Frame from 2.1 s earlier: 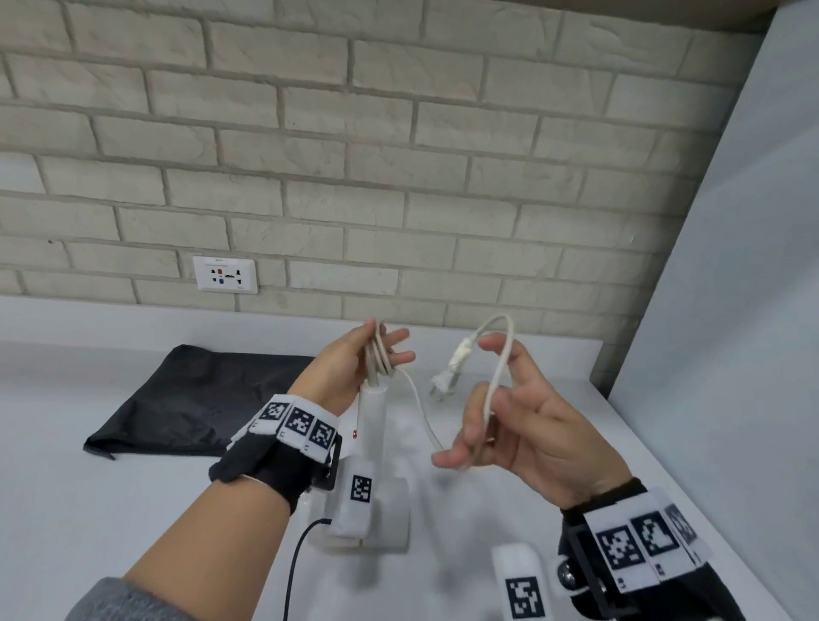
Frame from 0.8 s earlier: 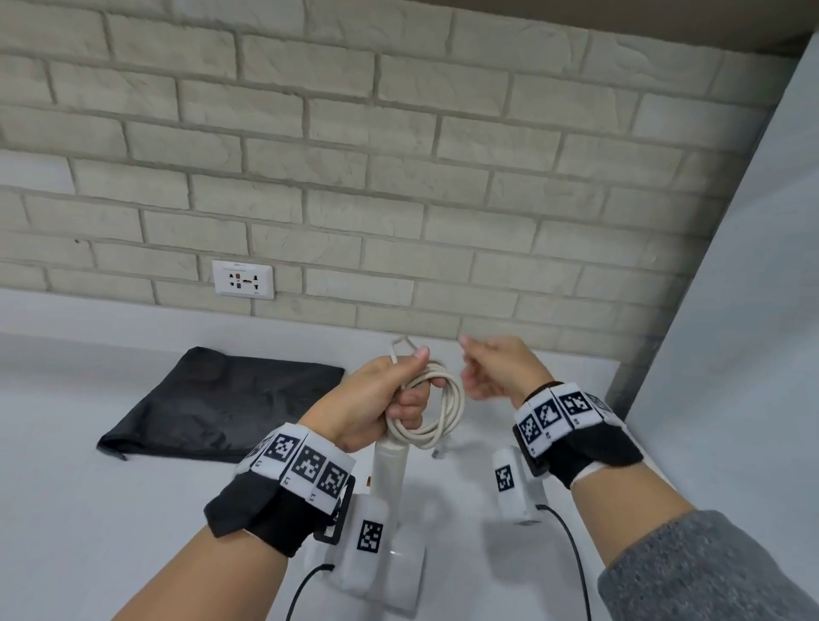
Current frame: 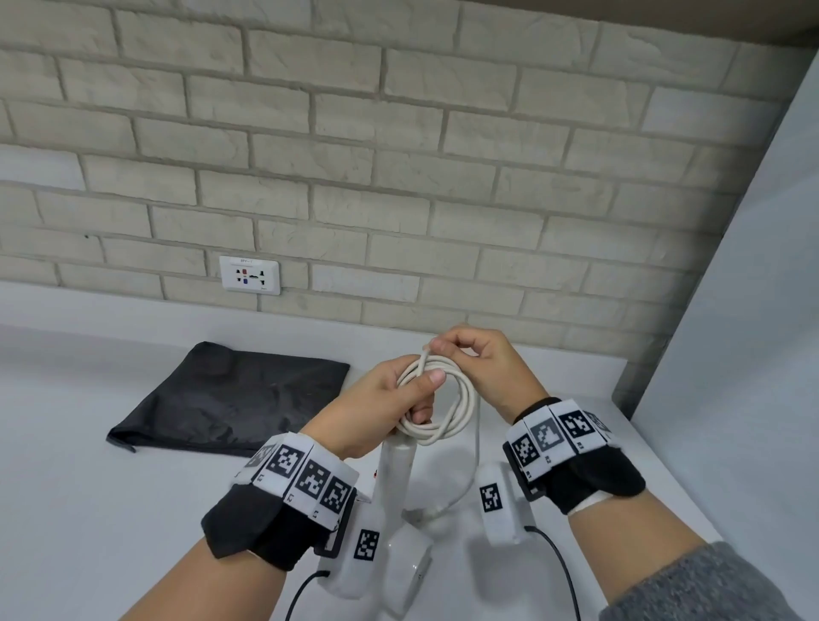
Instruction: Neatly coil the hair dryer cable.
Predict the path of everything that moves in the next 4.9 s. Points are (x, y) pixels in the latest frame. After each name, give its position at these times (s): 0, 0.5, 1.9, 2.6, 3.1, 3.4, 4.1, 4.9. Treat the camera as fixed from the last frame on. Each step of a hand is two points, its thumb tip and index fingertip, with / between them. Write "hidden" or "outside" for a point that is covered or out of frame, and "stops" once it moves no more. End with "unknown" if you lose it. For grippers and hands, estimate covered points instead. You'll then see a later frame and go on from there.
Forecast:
white hair dryer with cable: (395, 474) (399, 466) (401, 460) (395, 454) (395, 446) (392, 448) (394, 451) (396, 462)
left hand: (443, 371)/(446, 386) (436, 351)/(428, 358) (443, 351)/(435, 356) (430, 338)/(426, 349) (414, 329)/(416, 354) (415, 334)/(418, 351) (417, 342)/(418, 347) (422, 344)/(416, 344)
right hand: (432, 341)/(422, 351) (437, 383)/(423, 359) (474, 387)/(487, 406) (570, 393)/(551, 398) (526, 431)/(521, 440) (492, 401)/(477, 412) (436, 375)/(413, 370) (443, 423)/(442, 399)

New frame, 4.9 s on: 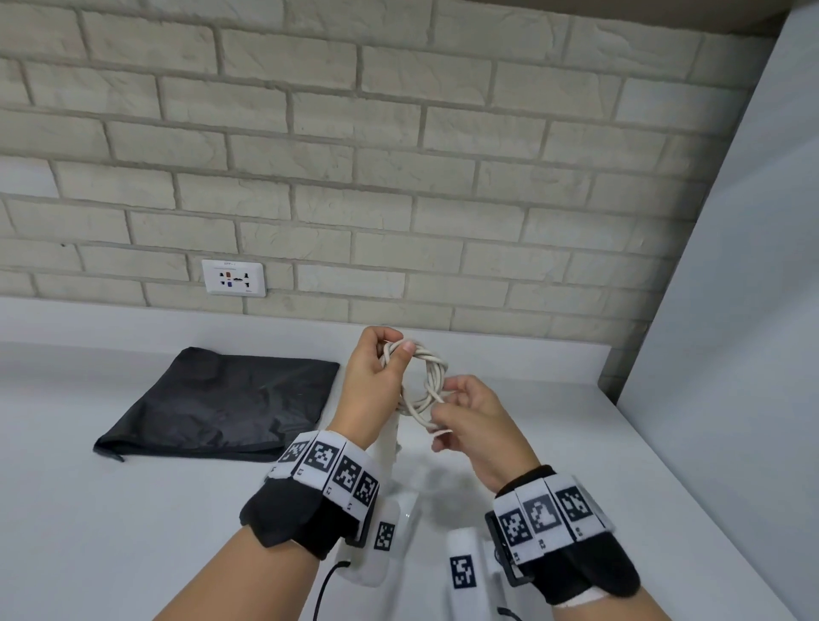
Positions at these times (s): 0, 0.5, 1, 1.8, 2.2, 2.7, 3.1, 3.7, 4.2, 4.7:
white hair dryer with cable: (386, 455) (396, 442) (402, 446) (393, 463) (398, 463) (396, 450) (405, 446) (402, 444) (401, 438) (407, 444)
left hand: (408, 338)/(402, 338) (408, 327)/(404, 327) (422, 328)/(399, 317) (437, 379)/(442, 336) (442, 380)/(432, 336) (421, 366)/(424, 363) (416, 354)/(424, 358) (430, 351)/(430, 375) (412, 324)/(420, 347) (406, 333)/(417, 355)
right hand: (432, 414)/(429, 391) (492, 398)/(470, 397) (417, 432)/(419, 435) (416, 390)/(416, 387) (417, 345)/(430, 340) (458, 398)/(459, 412) (437, 367)/(440, 364) (447, 408)/(445, 358) (495, 435)/(480, 426) (404, 425)/(419, 445)

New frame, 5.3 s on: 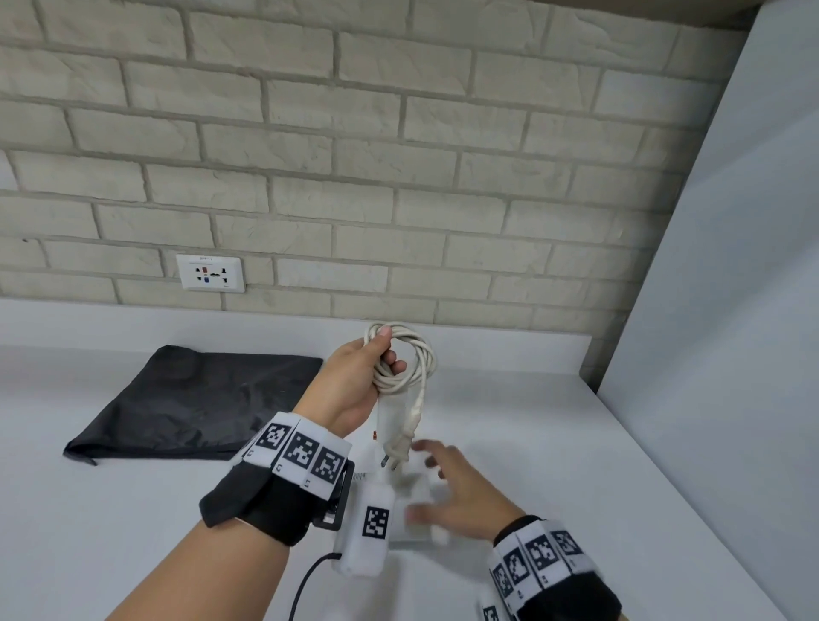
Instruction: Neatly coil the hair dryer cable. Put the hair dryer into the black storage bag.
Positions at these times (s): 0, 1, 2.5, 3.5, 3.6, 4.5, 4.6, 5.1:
white hair dryer with cable: (394, 442) (446, 497) (383, 487) (362, 466) (344, 476) (310, 458) (308, 463) hidden
black zippered storage bag: (197, 403) (197, 403) (274, 442) (231, 461) (249, 462) (346, 489) (347, 491) (353, 503)
left hand: (387, 328)/(395, 345) (350, 461)/(353, 479) (204, 442)/(228, 421) (204, 501)/(236, 414) (222, 496)/(258, 410) (247, 487)/(285, 399) (253, 489)/(291, 401) (248, 515)/(291, 430)
right hand: (406, 507)/(407, 451) (473, 455)/(492, 465) (371, 393)/(357, 395) (358, 468)/(316, 431) (324, 459)/(298, 398) (336, 466)/(295, 428) (334, 463)/(299, 424) (346, 486)/(337, 466)

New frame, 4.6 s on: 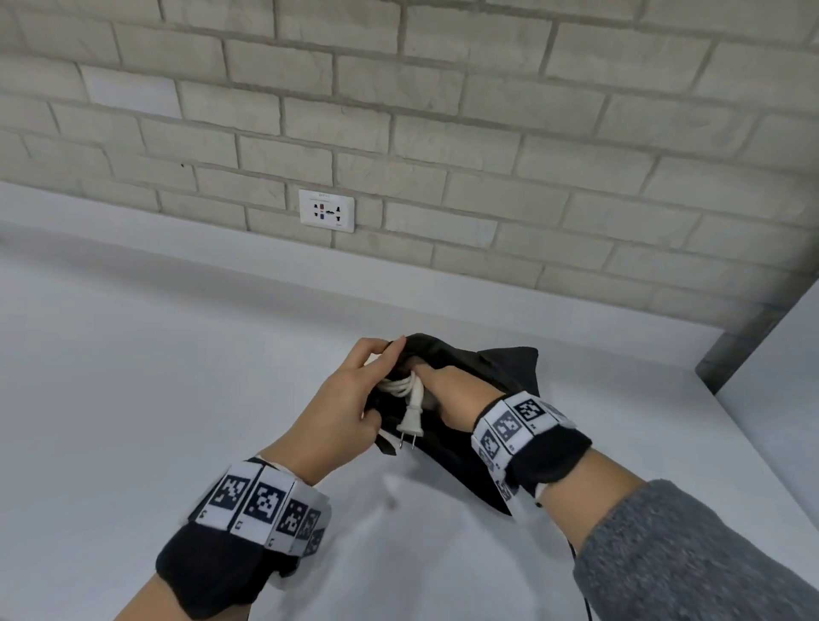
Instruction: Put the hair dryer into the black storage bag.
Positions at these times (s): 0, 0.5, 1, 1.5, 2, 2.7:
black zippered storage bag: (454, 429) (457, 441) (472, 444) (490, 430) (479, 425) (486, 415)
left hand: (368, 408)/(409, 336) (360, 429)/(405, 362) (394, 501)/(410, 494) (455, 431)/(431, 404) (595, 505)/(564, 502) (522, 489)/(508, 496)
right hand: (433, 403)/(403, 360) (436, 427)/(427, 408) (578, 444)/(603, 464) (592, 500)/(573, 489) (582, 489)/(566, 469) (588, 490)/(585, 489)

